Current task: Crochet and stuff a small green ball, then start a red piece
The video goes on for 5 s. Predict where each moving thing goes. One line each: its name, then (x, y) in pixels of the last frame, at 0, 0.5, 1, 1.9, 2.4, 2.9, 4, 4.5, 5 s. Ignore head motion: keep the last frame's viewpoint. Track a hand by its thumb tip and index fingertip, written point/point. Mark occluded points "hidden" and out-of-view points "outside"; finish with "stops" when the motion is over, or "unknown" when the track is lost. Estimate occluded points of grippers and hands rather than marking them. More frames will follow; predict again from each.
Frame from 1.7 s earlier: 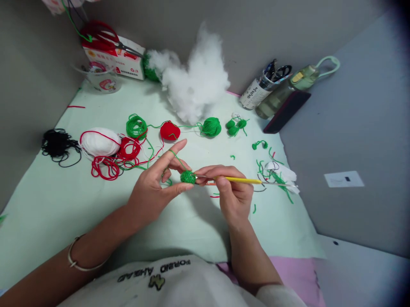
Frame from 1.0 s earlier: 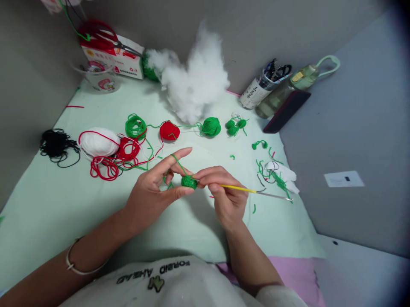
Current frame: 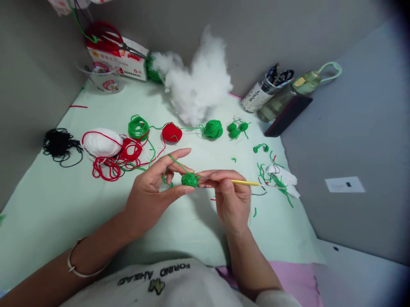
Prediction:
small green crocheted ball: (190, 180) (189, 182) (190, 184) (197, 188) (191, 187) (183, 181) (196, 185) (195, 184) (190, 183)
yellow-handled crochet hook: (242, 182) (244, 184) (240, 185) (233, 234) (245, 213) (246, 187) (238, 180) (233, 182) (230, 183)
left hand: (193, 186)/(186, 151) (190, 186)/(190, 163) (195, 188)/(191, 167) (203, 191)/(197, 158) (195, 185)/(201, 160) (188, 181)/(192, 156) (199, 188)/(198, 161) (197, 183)/(202, 163) (194, 181)/(201, 166)
right hand: (223, 179)/(213, 179) (221, 182)/(209, 184) (220, 183)/(209, 184) (209, 200)/(200, 193) (215, 196)/(208, 190) (222, 181)/(214, 181) (215, 174)/(207, 174) (209, 176)/(202, 175) (205, 177)/(197, 177)

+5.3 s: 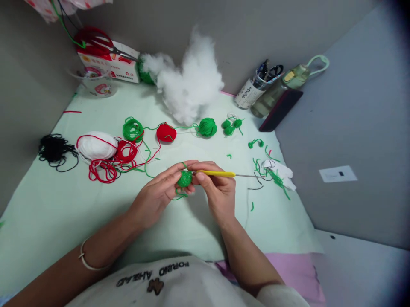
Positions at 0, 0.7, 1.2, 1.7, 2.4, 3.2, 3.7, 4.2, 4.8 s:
small green crocheted ball: (185, 178) (189, 180) (185, 178) (186, 177) (185, 180) (185, 181) (182, 184) (184, 187) (183, 191)
yellow-handled crochet hook: (219, 173) (224, 177) (224, 178) (225, 179) (211, 198) (221, 182) (220, 181) (220, 175) (197, 206)
left hand: (183, 170)/(196, 165) (193, 182)/(185, 152) (191, 177)/(190, 157) (191, 177)/(191, 156) (190, 176)/(191, 154) (190, 173)/(193, 158) (189, 173)/(187, 154) (188, 172)/(191, 157) (190, 173)/(190, 157)
right hand: (197, 172)/(191, 170) (201, 173)/(195, 170) (200, 172)/(194, 170) (202, 173)/(193, 170) (200, 176)/(192, 171) (198, 176)/(189, 171) (199, 175)/(189, 174) (201, 172)/(193, 171) (191, 181)/(179, 176)

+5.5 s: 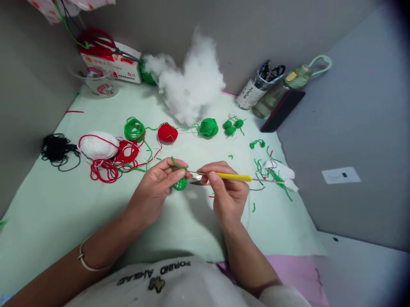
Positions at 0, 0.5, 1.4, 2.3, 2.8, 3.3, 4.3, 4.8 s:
small green crocheted ball: (180, 183) (181, 184) (181, 185) (176, 187) (178, 190) (181, 189) (97, 171) (85, 177)
yellow-handled crochet hook: (233, 177) (235, 177) (232, 180) (238, 178) (234, 169) (225, 168) (44, 135) (14, 157)
orange thread snips: (204, 182) (204, 182) (204, 182) (204, 182) (204, 182) (204, 182) (197, 170) (139, 175)
left hand: (188, 169)/(186, 167) (190, 170)/(186, 170) (190, 169)/(186, 169) (190, 169)/(192, 157) (191, 170)/(192, 157) (190, 168)/(191, 160) (89, 156)/(68, 123) (73, 172)/(48, 122)
right hand: (210, 172)/(202, 173) (211, 171)/(203, 172) (209, 175)/(201, 174) (211, 174)/(201, 171) (213, 168)/(204, 170) (203, 167)/(196, 167) (206, 174)/(196, 169) (140, 186)/(151, 179)

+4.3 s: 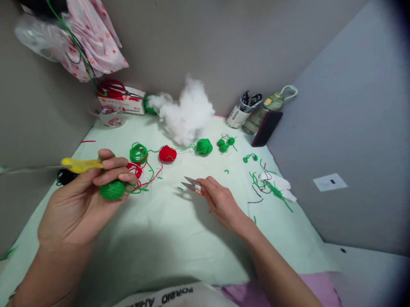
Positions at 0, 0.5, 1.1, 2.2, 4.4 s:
small green crocheted ball: (112, 190) (99, 194) (170, 211) (157, 185) (260, 160)
yellow-handled crochet hook: (80, 165) (61, 182) (218, 205) (206, 201) (228, 175)
orange thread snips: (195, 186) (144, 193) (175, 209) stops
left hand: (108, 178)/(96, 155) (96, 191)/(84, 155) (185, 192)/(180, 190) (172, 197)/(171, 199) unknown
right hand: (203, 189)/(194, 185) (145, 202)/(153, 196) (211, 177)/(198, 161) (181, 204)/(178, 207) (224, 166)/(217, 160)

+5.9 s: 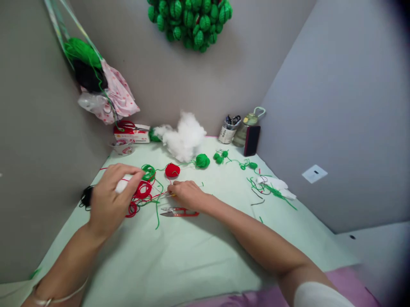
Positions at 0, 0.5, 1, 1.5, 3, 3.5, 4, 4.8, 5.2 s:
yellow-handled crochet hook: (170, 193) (181, 182) (182, 185) (169, 199) (148, 174) (217, 184) (247, 180) (249, 173) (229, 174)
loose red yarn: (140, 193) (135, 196) (131, 189) (134, 189) (120, 194) (140, 187) (195, 202) (195, 195) (135, 183)
left hand: (143, 178)/(145, 178) (135, 159)/(135, 161) (121, 126)/(122, 131) (127, 153)/(129, 155) (110, 173)/(113, 175) unknown
right hand: (172, 193)/(170, 195) (172, 185)/(171, 190) (172, 190)/(170, 196) (166, 203)/(159, 205) (121, 189)/(117, 181) (205, 191)/(215, 200) (236, 184)/(239, 188) (240, 173)/(245, 182) (220, 177)/(227, 186)

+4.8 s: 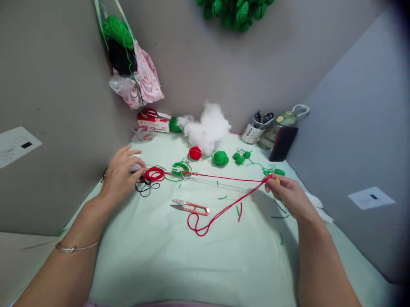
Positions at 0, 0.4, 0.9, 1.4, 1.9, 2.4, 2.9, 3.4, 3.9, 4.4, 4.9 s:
yellow-handled crochet hook: (277, 181) (253, 177) (219, 67) (164, 166) (230, 203) (254, 188) (271, 178) (225, 194) (260, 167) (219, 196) (238, 183)
loose red yarn: (208, 192) (151, 169) (137, 167) (145, 171) (200, 206) (266, 187) (228, 177) (186, 184) (198, 174) (196, 192) (208, 187)
left hand: (146, 168)/(146, 167) (145, 166)/(144, 168) (128, 161)/(127, 159) (134, 165)/(139, 163) (163, 186)/(164, 190) (150, 150)/(154, 156) (148, 165)/(146, 159) (170, 188)/(167, 192) (171, 178)/(166, 182) (201, 184)/(198, 188) (198, 185)/(204, 186)
right hand: (265, 178)/(269, 190) (241, 179)/(247, 190) (213, 71)/(211, 55) (146, 171)/(153, 169) (215, 212)/(221, 218) (271, 180)/(264, 187) (258, 175)/(261, 166) (212, 195)/(208, 187) (249, 159)/(248, 168) (211, 197)/(209, 201) (224, 177)/(223, 179)

